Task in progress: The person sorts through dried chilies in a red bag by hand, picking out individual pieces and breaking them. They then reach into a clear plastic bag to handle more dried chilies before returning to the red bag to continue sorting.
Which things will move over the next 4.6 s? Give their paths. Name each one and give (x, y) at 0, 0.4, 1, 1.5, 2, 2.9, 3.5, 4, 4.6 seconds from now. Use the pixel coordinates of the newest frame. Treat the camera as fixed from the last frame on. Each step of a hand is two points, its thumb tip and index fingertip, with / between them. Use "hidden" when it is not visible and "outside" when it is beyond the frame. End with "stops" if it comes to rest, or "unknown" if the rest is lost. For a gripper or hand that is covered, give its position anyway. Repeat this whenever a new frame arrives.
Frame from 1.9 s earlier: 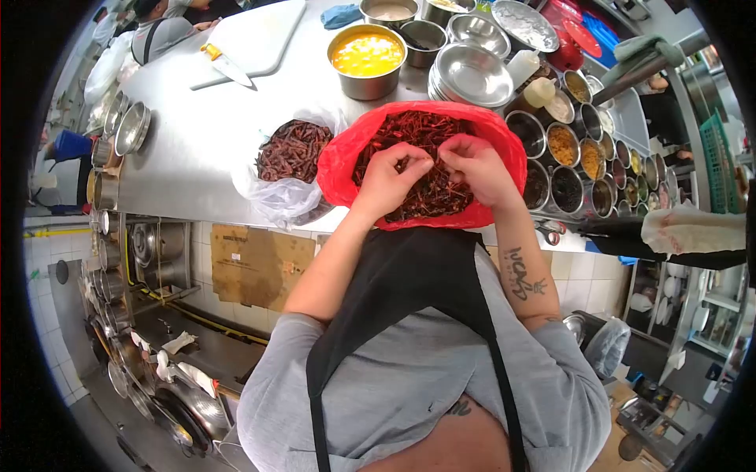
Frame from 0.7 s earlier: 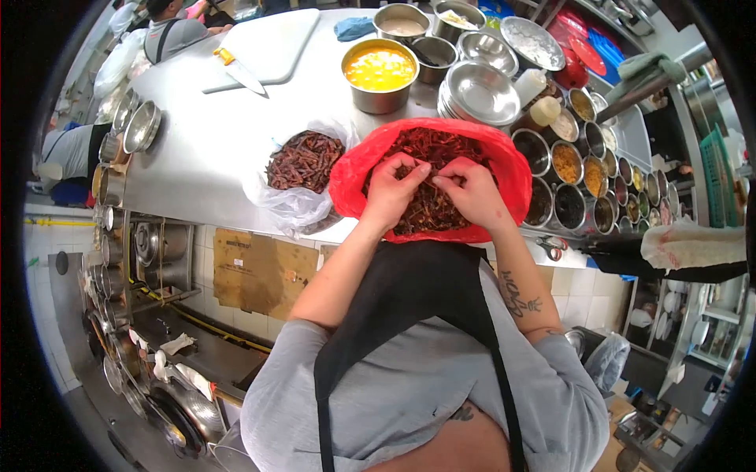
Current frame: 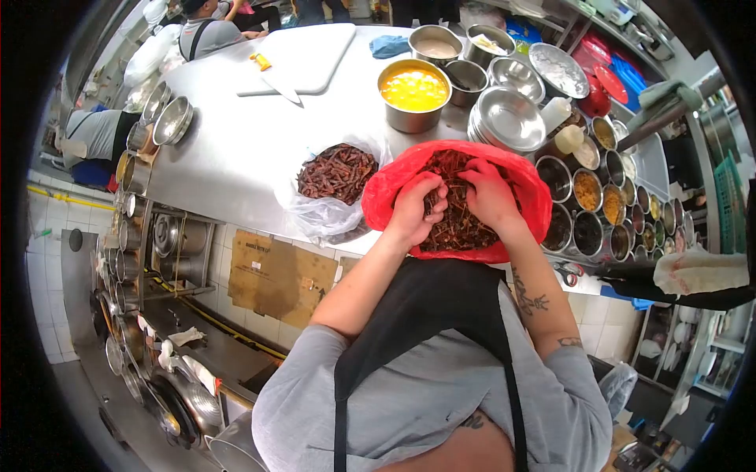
handful of dried red chilies: (430, 202) (430, 201) (439, 212) (438, 200) (429, 210) (434, 208) (444, 219) (457, 229) (442, 238)
left hand: (434, 179)/(436, 184) (436, 179)/(438, 184) (455, 189)/(461, 194) (464, 204)/(462, 202) (443, 187)/(438, 192) (457, 204)/(452, 206) (461, 207)/(463, 210) (450, 200)/(460, 214) (445, 207)/(449, 214)
right hand: (471, 189)/(462, 175) (474, 193)/(470, 182) (465, 192)/(463, 186) (465, 194)/(464, 197) (479, 217)/(478, 210) (484, 228)/(480, 221) (492, 219)/(488, 214) (496, 217)/(491, 212) (487, 219)/(484, 213)

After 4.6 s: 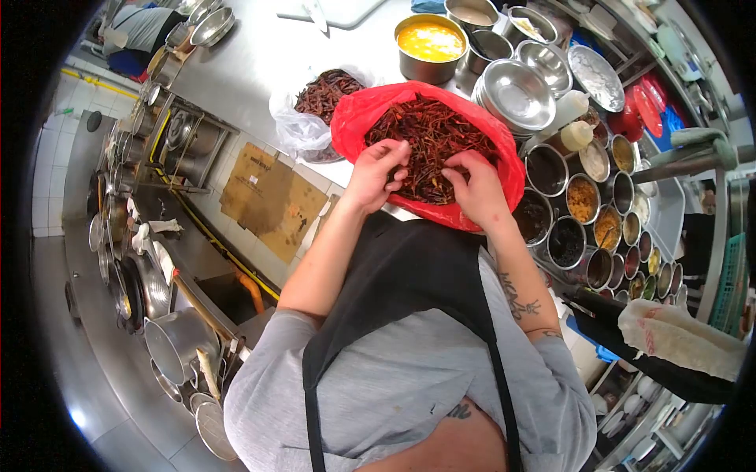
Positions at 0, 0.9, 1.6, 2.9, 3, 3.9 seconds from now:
handful of dried red chilies: (392, 172) (383, 164) (407, 162) (409, 163) (408, 164) (409, 175)
left hand: (404, 143)/(407, 152) (386, 133)/(386, 144) (432, 161)/(432, 158) (433, 164)/(432, 159) (432, 164)/(430, 161) (413, 147)/(417, 155)
right hand: (449, 173)/(449, 167) (428, 173)/(426, 163) (434, 165)/(434, 161) (436, 155)/(435, 159) (433, 156)/(433, 156) (432, 170)/(428, 169)

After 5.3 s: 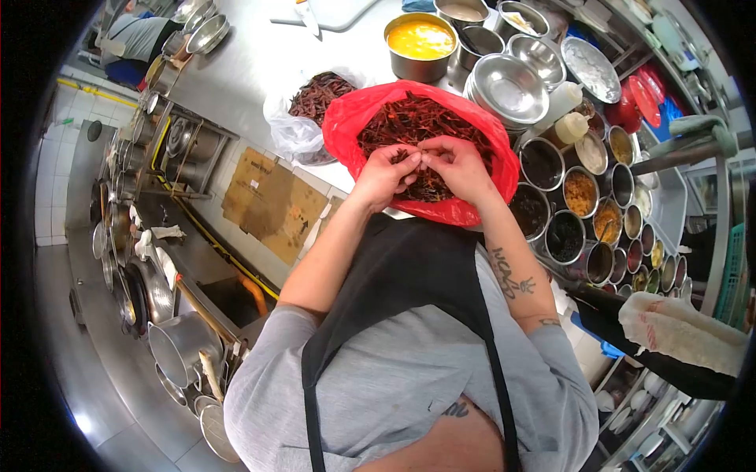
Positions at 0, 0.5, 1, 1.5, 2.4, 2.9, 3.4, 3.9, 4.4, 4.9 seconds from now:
handful of dried red chilies: (400, 158) (404, 161) (388, 166) hidden hidden (411, 160) (381, 156) (389, 167) (403, 153) (393, 149)
left hand: (419, 154)/(421, 157) (425, 166)/(422, 166) (399, 146)/(396, 147) (392, 148)/(389, 132) (428, 161)/(427, 153) (432, 172)/(430, 166) (383, 132)/(389, 139) (398, 141)/(393, 145) (425, 149)/(427, 145) (415, 141)/(416, 147)
right hand: (423, 157)/(422, 153) (426, 162)/(424, 160) (452, 150)/(447, 133) (398, 194)/(378, 178) (438, 154)/(438, 153) (437, 161)/(435, 160) (403, 147)/(394, 130) (443, 151)/(437, 141) (442, 161)/(443, 152) (440, 145)/(439, 139)

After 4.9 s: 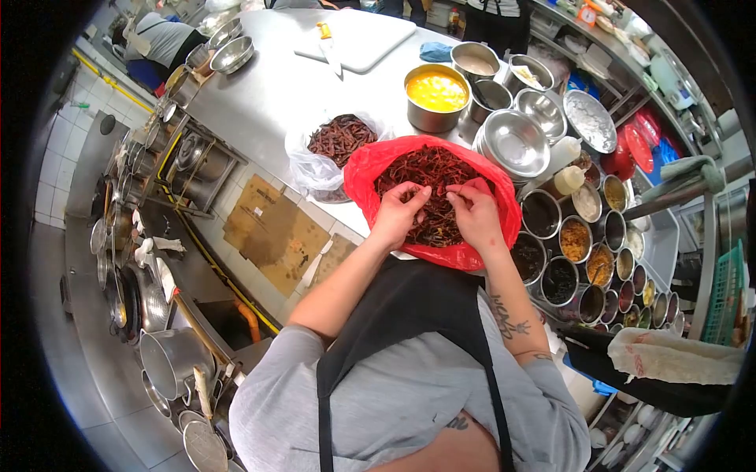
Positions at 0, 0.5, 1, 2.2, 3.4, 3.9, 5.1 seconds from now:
handful of dried red chilies: (409, 196) (420, 218) (420, 218) (409, 192) (413, 195) (416, 198) (345, 127)
left hand: (429, 191)/(429, 196) (425, 192)/(428, 197) (428, 193)/(427, 197) (429, 186)/(425, 187) (430, 188)/(429, 188) (430, 190)/(429, 196) (354, 133)/(345, 127)
right hand: (451, 196)/(450, 189) (440, 202)/(435, 190) (444, 207)/(443, 206) (472, 194)/(472, 185) (469, 205)/(471, 202) (442, 215)/(441, 216) (443, 213)/(447, 204)

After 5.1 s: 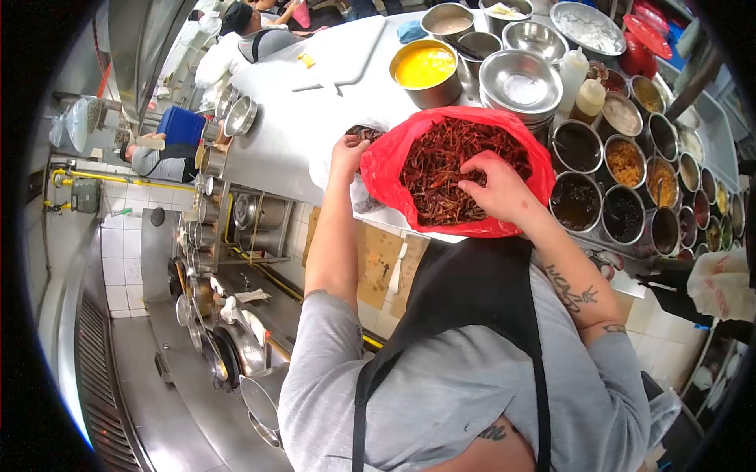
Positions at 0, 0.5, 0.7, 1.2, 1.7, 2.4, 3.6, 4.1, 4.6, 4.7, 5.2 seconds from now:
left hand: (366, 140)/(357, 138) (368, 118)/(363, 112) (391, 138)/(388, 130) (456, 210)/(454, 149) (457, 205)/(452, 148) (453, 175)/(446, 144) (455, 177)/(448, 145) (456, 175)/(447, 143) (456, 173)/(445, 140) stops
right hand: (465, 184)/(467, 173) (465, 186)/(467, 171) (468, 186)/(470, 168) (478, 215)/(465, 152) (458, 169)/(462, 138) (448, 162)/(450, 138) (443, 164)/(447, 140) (446, 158)/(451, 134) stops

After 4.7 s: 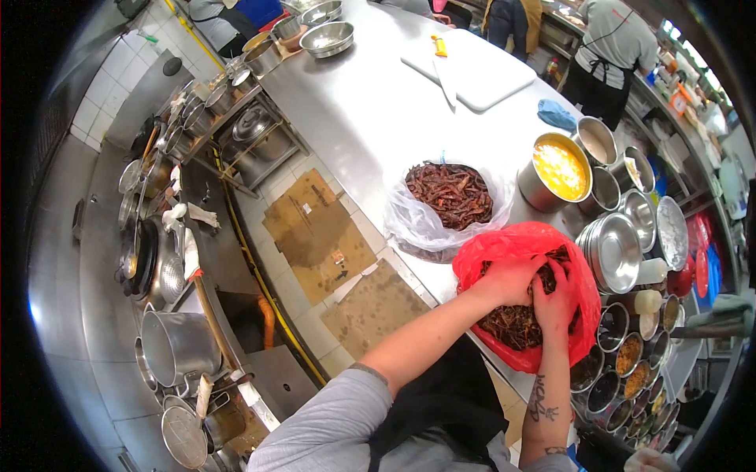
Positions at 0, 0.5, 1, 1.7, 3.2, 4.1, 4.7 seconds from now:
left hand: (529, 296)/(541, 261) (530, 292)/(543, 258) (528, 296)/(541, 261) (532, 294)/(544, 259) (529, 294)/(544, 258) (538, 288)/(544, 266) (371, 168)/(371, 165)

